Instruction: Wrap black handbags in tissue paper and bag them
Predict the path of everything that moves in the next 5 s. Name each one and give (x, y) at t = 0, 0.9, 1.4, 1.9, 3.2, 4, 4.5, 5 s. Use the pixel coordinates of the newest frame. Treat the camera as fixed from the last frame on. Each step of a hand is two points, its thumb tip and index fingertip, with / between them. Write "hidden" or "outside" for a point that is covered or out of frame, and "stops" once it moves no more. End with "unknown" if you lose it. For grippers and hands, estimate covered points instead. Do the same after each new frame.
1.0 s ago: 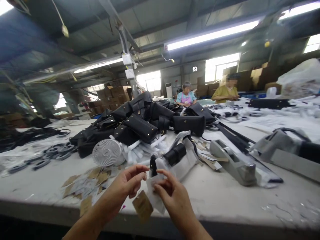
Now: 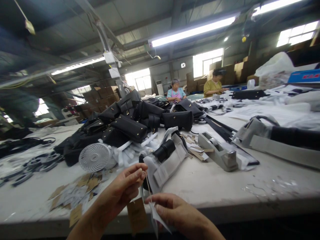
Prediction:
brown hang tag with string and white packet: (145, 213) (150, 203) (157, 225) (166, 233) (145, 207) (161, 198) (156, 202) (154, 185)
left hand: (143, 171)/(146, 168) (137, 173)/(142, 172) (141, 206)/(147, 207) outside (138, 191)/(137, 196) (157, 192)/(157, 195) (145, 186)/(143, 187) (152, 182)/(149, 187)
right hand: (157, 209)/(147, 206) (164, 201)/(156, 195) (168, 214)/(162, 203) (170, 222)/(161, 208) (177, 207)/(172, 208) (165, 223)/(166, 193) (169, 223)/(163, 202) (160, 186)/(162, 191)

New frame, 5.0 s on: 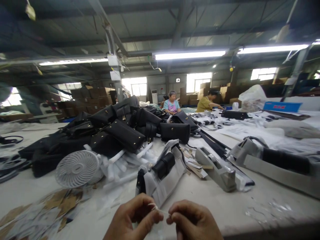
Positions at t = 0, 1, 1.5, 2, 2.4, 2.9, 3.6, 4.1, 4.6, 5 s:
brown hang tag with string and white packet: (160, 213) (153, 180) (155, 183) (153, 173) (145, 161) (139, 161) (139, 154) (127, 161) (132, 152) (130, 160)
left hand: (161, 211)/(155, 216) (149, 174)/(145, 175) (142, 167)/(142, 168) (132, 158)/(133, 157) (139, 158)/(141, 156) (140, 157)/(142, 152) (138, 162)/(137, 150) (121, 161)/(115, 149) (131, 145)/(129, 136) (135, 167)/(132, 163)
right hand: (168, 214)/(168, 220) (152, 170)/(151, 173) (151, 174)/(149, 170) (155, 179)/(153, 168) (148, 157)/(151, 156) (144, 159)/(138, 147) (148, 151)/(148, 150) (153, 162)/(145, 158) (140, 172)/(135, 166) (136, 165)/(137, 167)

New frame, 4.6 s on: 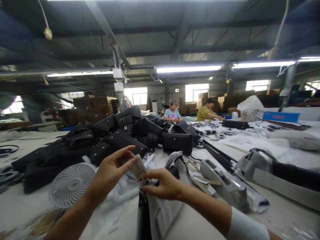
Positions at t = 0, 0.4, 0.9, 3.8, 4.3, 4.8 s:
brown hang tag with string and white packet: (138, 167) (135, 176) (140, 174) (170, 197) (176, 210) hidden
black handbag wrapped in white tissue: (160, 202) (160, 202) (160, 202) (174, 182) (180, 184) (171, 167)
left hand: (137, 160)/(133, 148) (139, 184)/(135, 178) (142, 188)/(137, 186) (163, 155)/(155, 151) (173, 143)/(174, 141) unknown
right hand: (144, 190)/(139, 182) (141, 182)/(141, 184) (140, 182)/(142, 185) (203, 190)/(195, 185) (188, 158)/(183, 154) (169, 187)/(168, 182)

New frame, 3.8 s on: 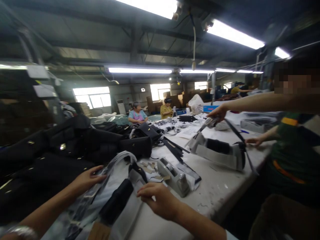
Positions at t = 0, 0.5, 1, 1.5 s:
brown hang tag with string and white packet: (99, 231) outside hidden hidden
black handbag wrapped in white tissue: (116, 203) (106, 214) (118, 184) (170, 162)
left hand: (106, 174)/(102, 169) (99, 166)/(110, 158) unknown
right hand: (141, 201)/(134, 199) (125, 173)/(121, 170) (116, 208)/(114, 203) (180, 172)/(177, 159)

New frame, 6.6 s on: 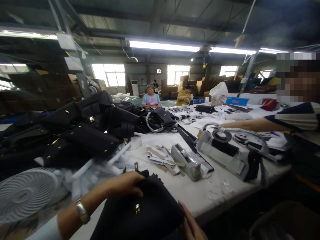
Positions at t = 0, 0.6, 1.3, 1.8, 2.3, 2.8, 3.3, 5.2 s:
black handbag with gold clasp: (140, 210) (137, 205) (138, 197) (136, 199) (135, 193) (136, 192) (138, 204) (138, 201)
left hand: (141, 196)/(146, 191) outside/(122, 214) (115, 229)/(132, 198) (117, 223)/(130, 205) (125, 214)/(137, 192) (133, 213)/(140, 194) (129, 225)/(145, 211) unknown
right hand: (183, 217)/(179, 204) (170, 213)/(155, 183) (159, 219)/(145, 186) (157, 203)/(148, 194) (151, 211)/(144, 185) (156, 201)/(144, 191) (157, 214)/(148, 205) (155, 135)/(155, 133)

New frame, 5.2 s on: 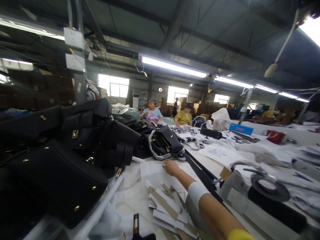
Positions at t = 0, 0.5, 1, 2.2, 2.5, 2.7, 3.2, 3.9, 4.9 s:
white tissue paper sheet: (159, 175) (162, 173) outside outside outside outside outside outside outside
right hand: (161, 167)/(161, 163) (164, 155)/(165, 154) outside outside outside outside outside outside outside

